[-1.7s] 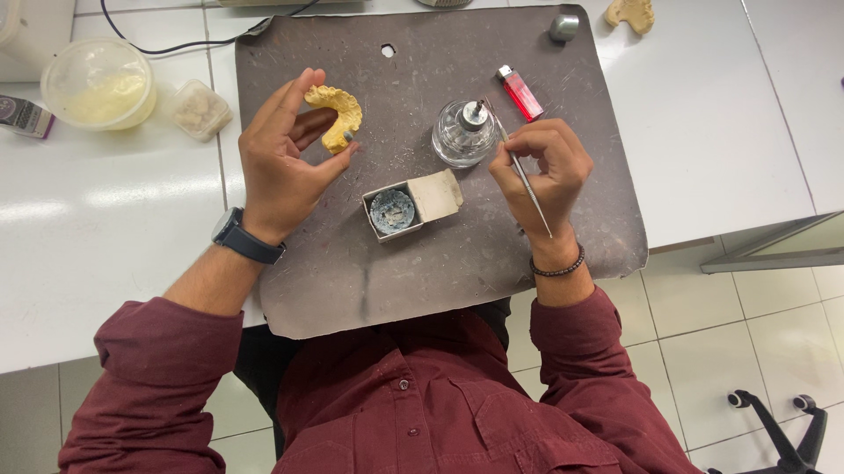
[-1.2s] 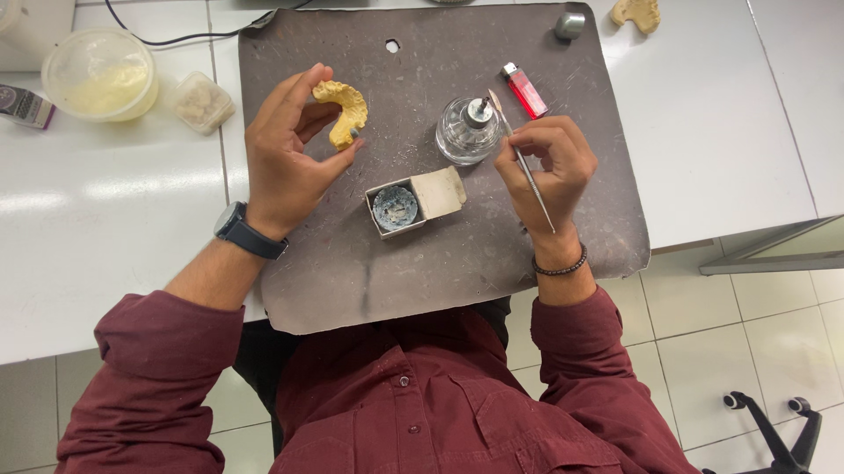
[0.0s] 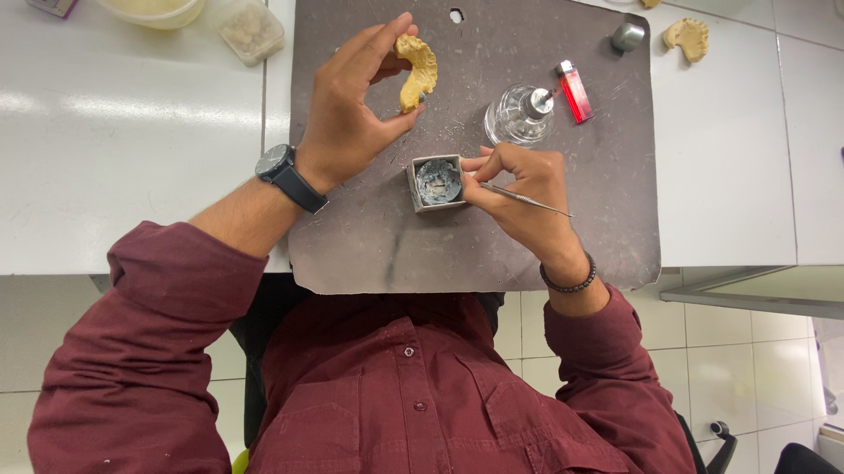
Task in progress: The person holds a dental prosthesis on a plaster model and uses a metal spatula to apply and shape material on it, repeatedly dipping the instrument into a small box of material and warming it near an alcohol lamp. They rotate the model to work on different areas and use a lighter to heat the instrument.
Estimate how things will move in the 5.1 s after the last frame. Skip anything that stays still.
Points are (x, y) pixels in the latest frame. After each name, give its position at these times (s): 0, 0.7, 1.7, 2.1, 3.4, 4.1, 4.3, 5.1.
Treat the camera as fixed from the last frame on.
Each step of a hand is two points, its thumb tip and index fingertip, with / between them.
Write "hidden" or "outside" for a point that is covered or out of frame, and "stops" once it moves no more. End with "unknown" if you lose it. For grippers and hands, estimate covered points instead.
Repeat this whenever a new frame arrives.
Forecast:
metal wax spatula: (512, 195) (553, 134) (512, 145) (513, 146) (511, 146) (513, 145) (513, 145) (517, 132)
left hand: (424, 107)/(411, 12) (424, 120)/(424, 36) (418, 121)/(420, 29) unknown
right hand: (464, 172)/(481, 182) (490, 121)/(505, 115) (460, 113)/(479, 124) (457, 114)/(476, 126) (456, 113)/(475, 125) (460, 111)/(479, 122) (459, 111)/(478, 122) (498, 103)/(489, 91)

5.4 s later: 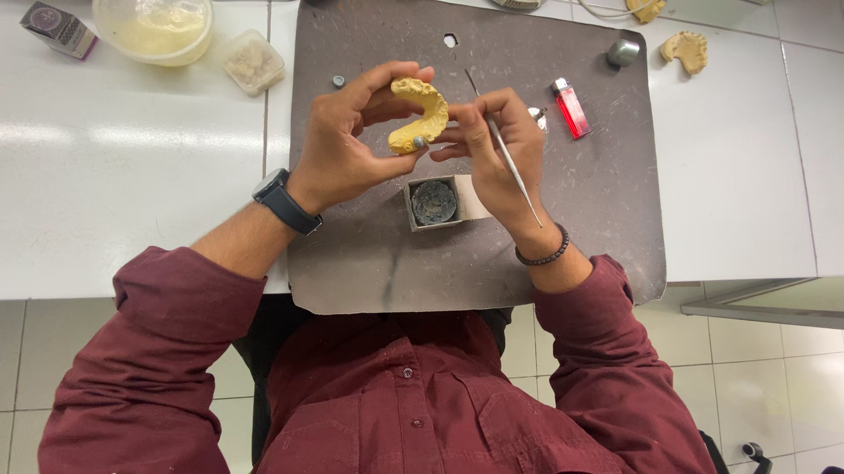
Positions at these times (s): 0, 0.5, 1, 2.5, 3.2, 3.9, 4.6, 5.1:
yellow plaster dental model with blue wax tooth: (434, 113) (438, 113) (420, 96) (416, 98) (420, 92) (427, 101) (429, 106) (431, 107)
metal wax spatula: (504, 149) (507, 144) (591, 176) (572, 179) (509, 230) (577, 208) (515, 148) (518, 165)
left hand: (420, 150)/(419, 63) (424, 151)/(422, 63) (415, 135)/(399, 48) (408, 131)/(396, 45) (414, 129)/(396, 41) (418, 135)/(406, 49) (420, 139)/(412, 50) (421, 141)/(416, 55)
right hand: (472, 112)/(467, 111) (455, 115)/(467, 121) (570, 126)/(585, 132) (561, 137)/(570, 147) (466, 205)/(479, 210) (499, 180)/(517, 174) (459, 125)/(482, 125) (458, 131)/(480, 141)

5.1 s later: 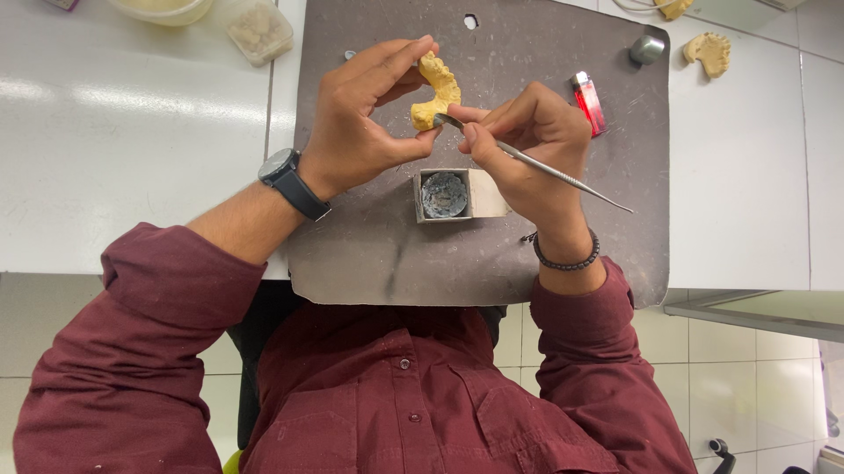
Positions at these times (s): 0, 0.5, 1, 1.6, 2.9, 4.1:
yellow plaster dental model with blue wax tooth: (446, 93) (446, 95) (445, 95) (446, 95) (444, 96) (427, 106)
metal wax spatula: (533, 162) (529, 165) (528, 166) (529, 168) (526, 172) (496, 154)
right hand: (473, 121)/(496, 134) (470, 123)/(492, 138) (468, 121)/(487, 136) (467, 125)/(489, 140) (458, 131)/(480, 143) (443, 132)/(458, 105)

